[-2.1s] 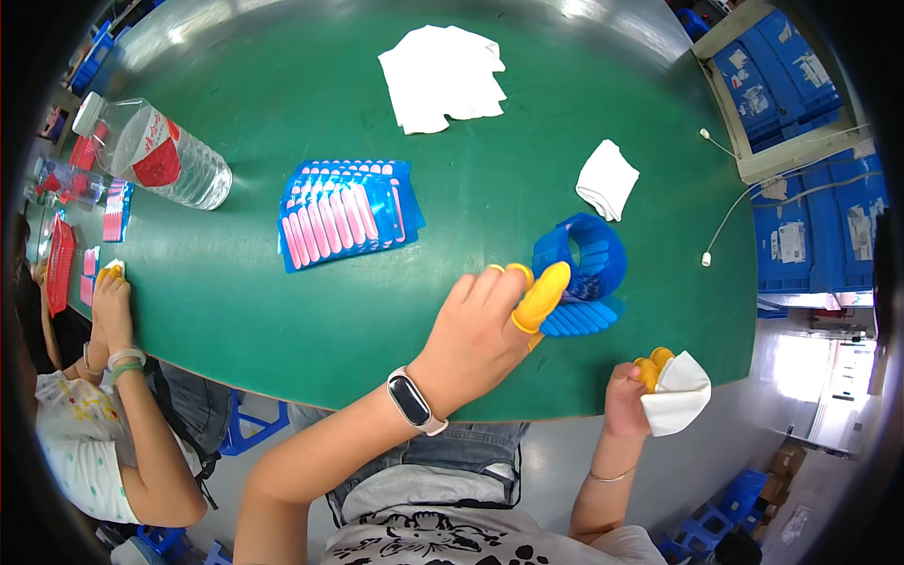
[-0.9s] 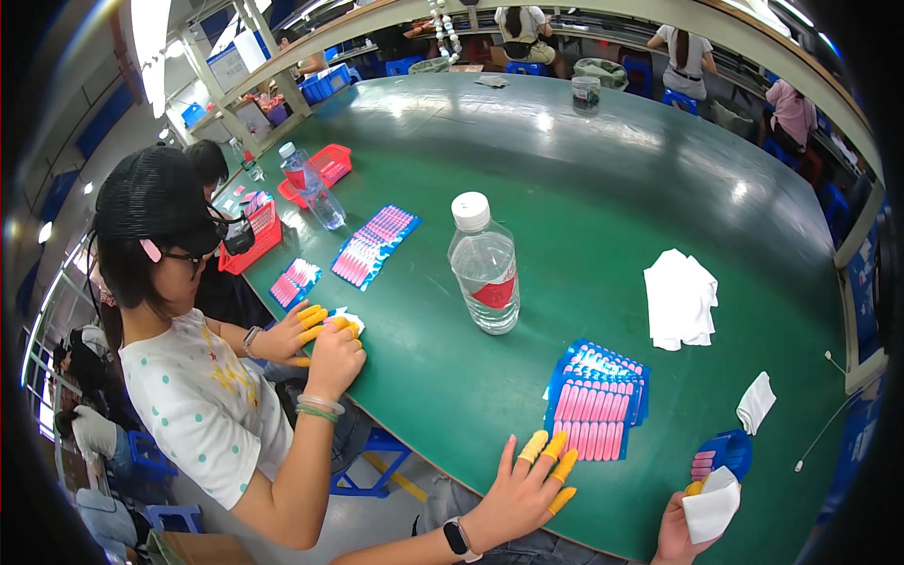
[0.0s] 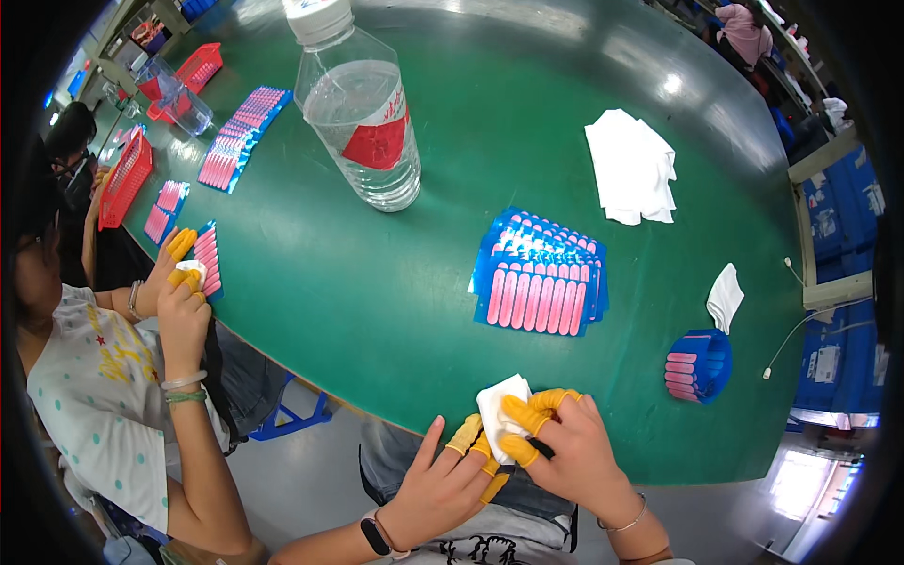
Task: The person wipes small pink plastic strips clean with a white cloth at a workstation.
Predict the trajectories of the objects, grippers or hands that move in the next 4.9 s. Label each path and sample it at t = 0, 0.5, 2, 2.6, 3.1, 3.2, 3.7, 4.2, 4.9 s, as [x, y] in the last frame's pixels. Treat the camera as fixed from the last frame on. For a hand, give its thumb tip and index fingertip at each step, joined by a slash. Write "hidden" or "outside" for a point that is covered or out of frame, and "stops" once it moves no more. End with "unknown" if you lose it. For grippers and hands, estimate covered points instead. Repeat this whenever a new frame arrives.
white wiping cloth: [503, 410] [504, 412] [550, 374] [518, 408] [528, 399] [552, 376] [521, 404] [522, 420] [590, 369]
blue sheet of pink strips: [540, 401] [547, 406] [519, 429] [509, 415] [522, 414] [536, 414] [520, 412] [543, 406] [542, 413]
left hand: [496, 484]/[487, 461] [497, 483]/[489, 459] [542, 446]/[503, 371] [487, 483]/[488, 449] [512, 490]/[504, 446] [514, 494]/[505, 450] [511, 493]/[505, 451] [509, 493]/[504, 454] [508, 487]/[498, 444]
right hand: [512, 447]/[516, 413] [545, 434]/[519, 409] [545, 412]/[577, 355] [529, 413]/[536, 382] [543, 405]/[538, 385] [563, 388]/[558, 369] [544, 403]/[534, 389] [543, 420]/[534, 405] [580, 392]/[579, 378]

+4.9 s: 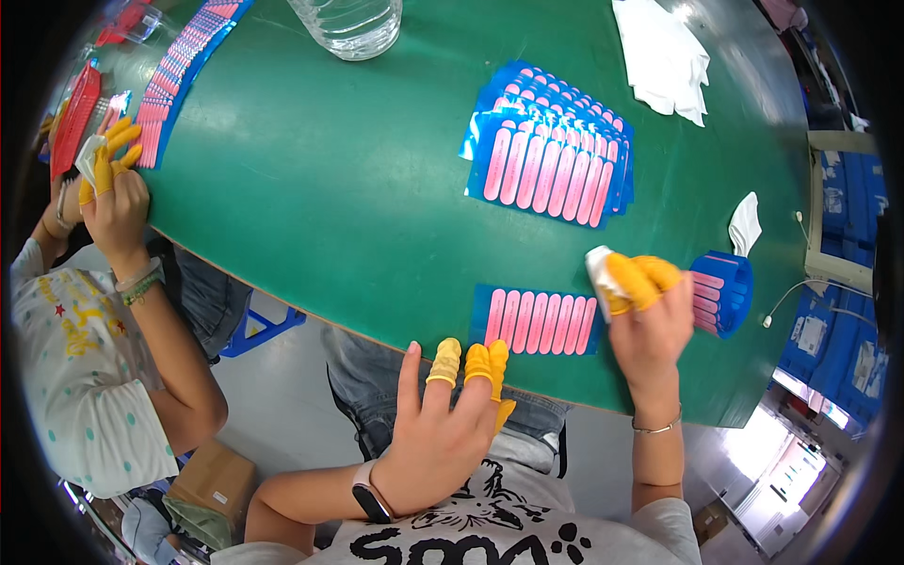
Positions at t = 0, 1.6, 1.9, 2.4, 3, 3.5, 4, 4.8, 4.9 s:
white wiping cloth: [602, 275] [564, 319] [633, 324] [655, 387] [732, 372] [725, 347] [726, 345] [580, 327] [532, 318]
blue sheet of pink strips: [538, 322] [532, 314] [546, 333] [590, 374] [689, 352] [701, 329] hidden hidden hidden
blue sheet of pink strips: [548, 175] [548, 175] [548, 175] [548, 175] [548, 175] [548, 175] [548, 175] [567, 311] [562, 305]
left hand: [496, 409]/[485, 358] [504, 403]/[485, 375] [521, 379]/[500, 318] [538, 385]/[563, 352] [650, 323]/[697, 258] [682, 335]/[727, 253] [714, 344]/[774, 319] [529, 428]/[509, 353] [519, 427]/[503, 357]
right hand: [585, 302]/[588, 284] [589, 317]/[596, 297] [633, 316]/[647, 303] [661, 386]/[664, 355] [747, 384]/[757, 360] [741, 355]/[743, 333] [742, 346]/[741, 324] [596, 336]/[612, 314] [549, 336]/[541, 313]

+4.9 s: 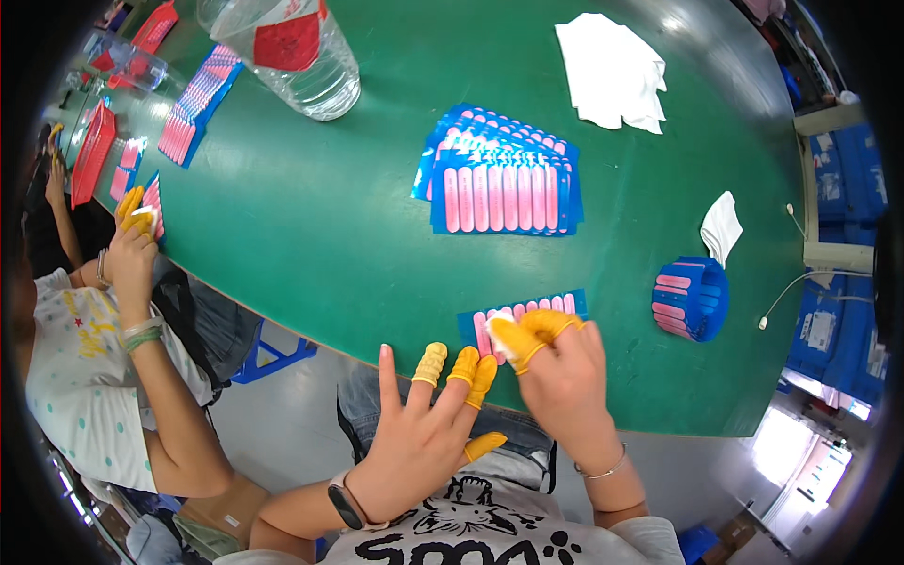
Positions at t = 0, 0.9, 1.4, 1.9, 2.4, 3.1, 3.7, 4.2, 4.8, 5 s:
white wiping cloth: [499, 336] [497, 340] [565, 308] [566, 293] [518, 334] [580, 280] [580, 316] [626, 362] [713, 423] [711, 420]
blue sheet of pink strips: [525, 322] [517, 323] [521, 329] [522, 322] [526, 312] [527, 319] [522, 336] [532, 352] [658, 382] [687, 346]
left hand: [495, 441]/[476, 374] [493, 432]/[486, 396] [490, 428]/[488, 376] [493, 426]/[489, 379] [494, 421]/[490, 385] [490, 426]/[492, 378] [492, 414]/[485, 369] [497, 380]/[492, 322] [634, 351]/[662, 334] [655, 337]/[690, 311]
right hand: [518, 353]/[505, 330] [524, 344]/[503, 319] [567, 330]/[557, 299] [558, 327]/[548, 300] [546, 333]/[533, 311] [582, 296]/[569, 273] [588, 313]/[591, 290] [628, 356]/[637, 336] [733, 414]/[735, 395] [726, 417]/[737, 400]

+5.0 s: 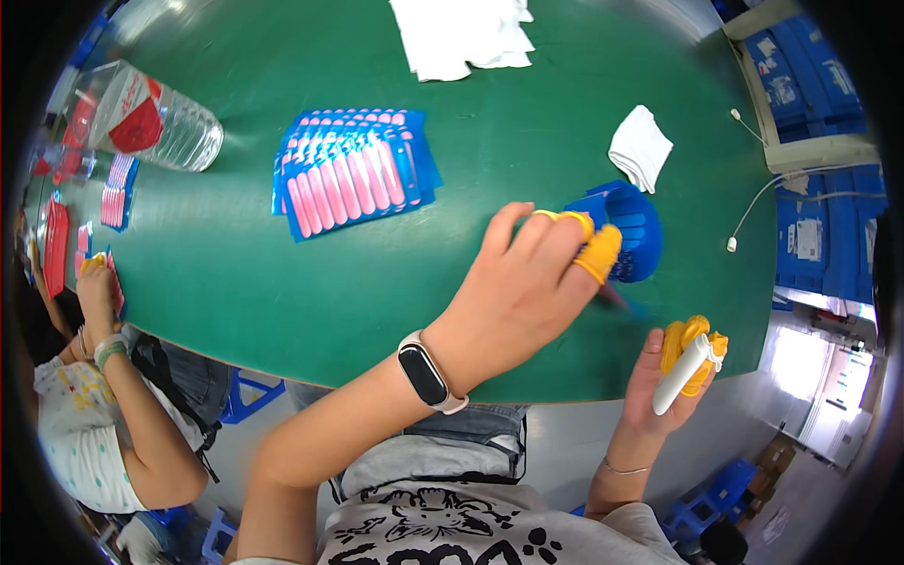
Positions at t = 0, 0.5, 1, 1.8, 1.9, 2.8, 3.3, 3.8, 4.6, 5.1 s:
white wiping cloth: [681, 373] [700, 343] [431, 334] [397, 307] [405, 340] [486, 315] [509, 330] [460, 317] [396, 337] [400, 336]
blue sheet of pink strips: [346, 186] [349, 180] [402, 310] [404, 321] [407, 311] [417, 319] [425, 320] [413, 319] [395, 305] [400, 306]
left hand: [578, 290]/[609, 250] [393, 270]/[367, 197] [424, 407]/[402, 361] [433, 423]/[418, 402] [433, 422]/[418, 401] [444, 418]/[418, 357] [450, 416]/[422, 350] [449, 416]/[424, 348] [447, 422]/[431, 373] [447, 429]/[436, 404]
right hand: [699, 366]/[710, 342] [713, 347]/[726, 324] [445, 349]/[434, 322] [429, 327]/[392, 311] [439, 331]/[403, 315] [507, 324]/[474, 304] [525, 348]/[490, 331] [487, 333]/[451, 314] [429, 335]/[394, 318] [434, 335]/[403, 319]

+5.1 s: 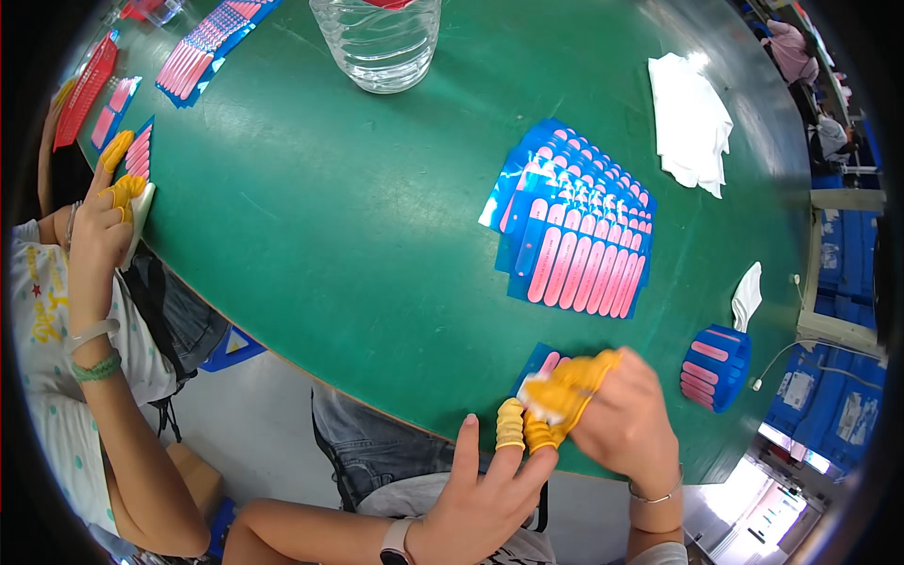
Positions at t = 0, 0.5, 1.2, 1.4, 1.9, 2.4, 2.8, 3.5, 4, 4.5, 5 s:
white wiping cloth: [535, 398] [595, 418] [626, 450] [644, 451] [669, 470] [698, 447] [684, 450] [518, 372] [522, 390] [555, 392] [548, 389]
blue sheet of pink strips: [551, 371] [564, 389] [569, 395] [572, 400] [656, 430] [691, 385] hidden hidden hidden hidden hidden
blue sheet of pink strips: [585, 274] [585, 274] [585, 274] [585, 274] [585, 274] [585, 274] [578, 270] [526, 355] [538, 363] [545, 368] [552, 358]
left hand: [524, 486]/[522, 462] [536, 474]/[551, 423] [526, 417]/[544, 353] [529, 417]/[555, 363] [622, 417]/[682, 380] [652, 377]/[713, 302] [538, 350]/[568, 290] [506, 450]/[498, 411] [521, 450]/[520, 409] [532, 447]/[531, 406] [566, 465]/[556, 430]
right hand: [568, 406]/[553, 386] [612, 430]/[597, 407] [624, 450]/[634, 431] [643, 449]/[650, 430] [675, 467]/[677, 453] [707, 458]/[717, 441] [700, 468]/[709, 443] [542, 394]/[538, 380] [547, 400]/[542, 382] [576, 405]/[561, 392] [573, 408]/[544, 388]

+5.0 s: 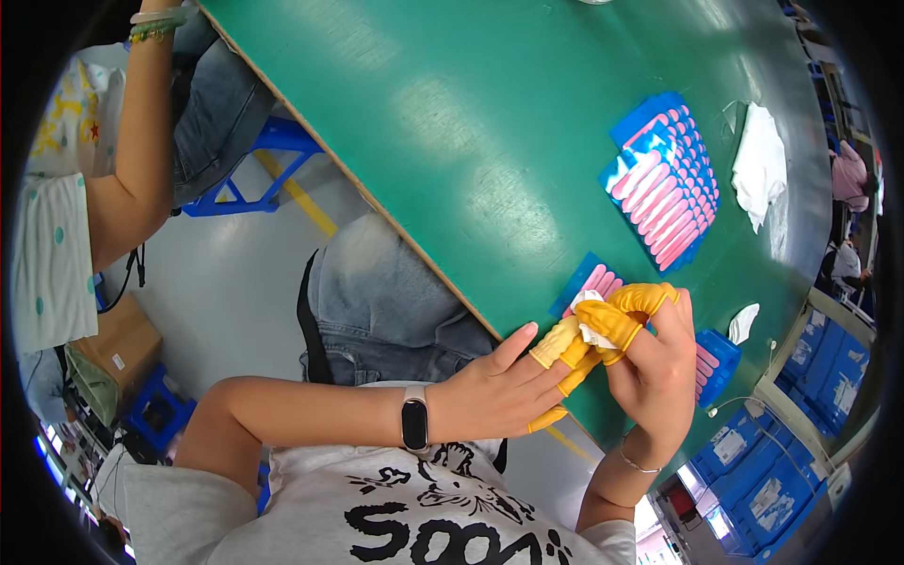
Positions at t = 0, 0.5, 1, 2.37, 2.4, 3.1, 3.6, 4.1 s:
white wiping cloth: [590, 316] [603, 298] [625, 306] [628, 398] [628, 400] [570, 323] [595, 348] [547, 315]
blue sheet of pink strips: [599, 290] [591, 305] [596, 304] [606, 333] [606, 333] [566, 325] [573, 330] [556, 319]
left hand: [556, 408]/[559, 369] [560, 403]/[574, 364] [554, 400]/[560, 357] [550, 325]/[602, 274] [550, 325]/[600, 273] [526, 275]/[563, 257] [504, 410]/[509, 378] [495, 404]/[486, 384]
right hand: [602, 345]/[592, 312] [605, 322]/[604, 291] [618, 318]/[629, 294] [633, 396]/[643, 379] [631, 399]/[641, 383] [567, 342]/[587, 318] [593, 351]/[610, 326] [579, 330]/[572, 308]

